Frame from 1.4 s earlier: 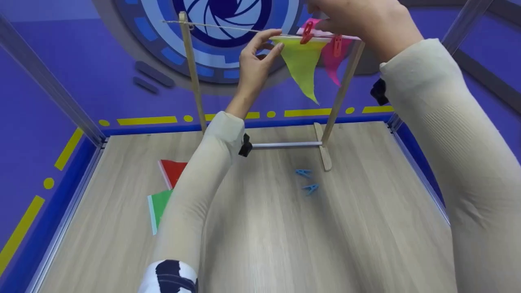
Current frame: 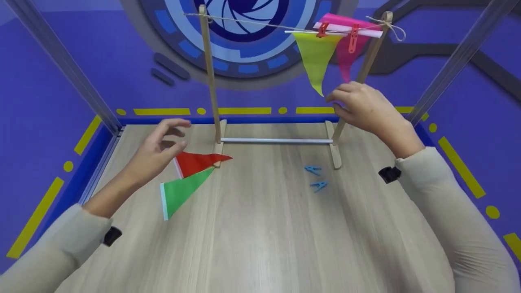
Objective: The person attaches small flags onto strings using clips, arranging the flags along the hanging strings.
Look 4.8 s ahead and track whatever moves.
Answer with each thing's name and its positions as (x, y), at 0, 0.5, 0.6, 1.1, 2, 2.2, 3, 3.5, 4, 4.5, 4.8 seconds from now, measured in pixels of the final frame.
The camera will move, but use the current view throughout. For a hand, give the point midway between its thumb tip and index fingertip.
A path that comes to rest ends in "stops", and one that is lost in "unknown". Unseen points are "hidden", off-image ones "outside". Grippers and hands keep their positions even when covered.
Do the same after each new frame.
green triangular flag: (180, 193) (180, 193) (180, 193) (180, 193) (180, 193) (180, 193) (190, 196) (193, 204) (192, 205) (191, 201) (188, 201)
left hand: (192, 136) (179, 169) (178, 171) (166, 171) (164, 187) (159, 193) (172, 203) (172, 206) (172, 202) (171, 201) (170, 199)
right hand: (332, 109) (330, 145) (329, 150) (326, 165) (325, 169) (324, 170) (319, 171) stops

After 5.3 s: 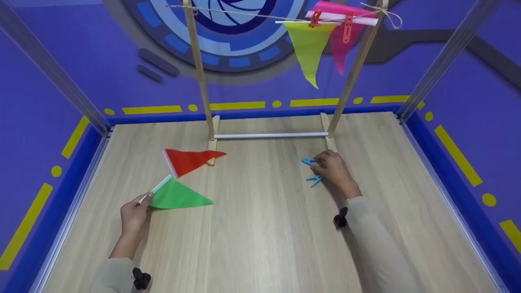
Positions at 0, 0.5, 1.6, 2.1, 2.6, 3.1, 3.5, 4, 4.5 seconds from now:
green triangular flag: (176, 196) (170, 188) (188, 193) (198, 196) (195, 186) (192, 184) (193, 183) (192, 181) (189, 180)
blue clothespin: (309, 162) (309, 162) (309, 162) (309, 162) (309, 162) (310, 163) (311, 159) (319, 160) (320, 162)
left hand: (154, 196) (151, 188) (173, 185) (180, 189) (179, 181) (177, 179) stops

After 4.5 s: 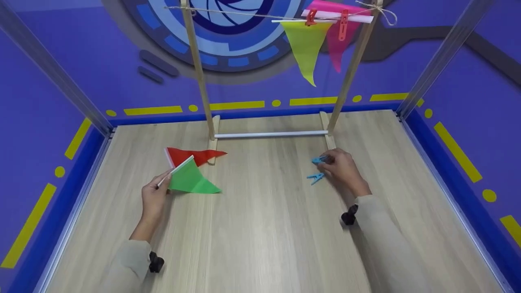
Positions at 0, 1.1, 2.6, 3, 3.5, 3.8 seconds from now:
green triangular flag: (190, 179) (203, 170) (239, 121) (251, 108) (266, 96) (275, 90)
blue clothespin: (319, 160) (309, 148) (301, 120) (311, 106) (313, 79) (308, 62)
left hand: (174, 176) (190, 166) (231, 107) (242, 92) (258, 79) (267, 71)
right hand: (323, 164) (313, 152) (308, 123) (317, 109) (319, 82) (316, 66)

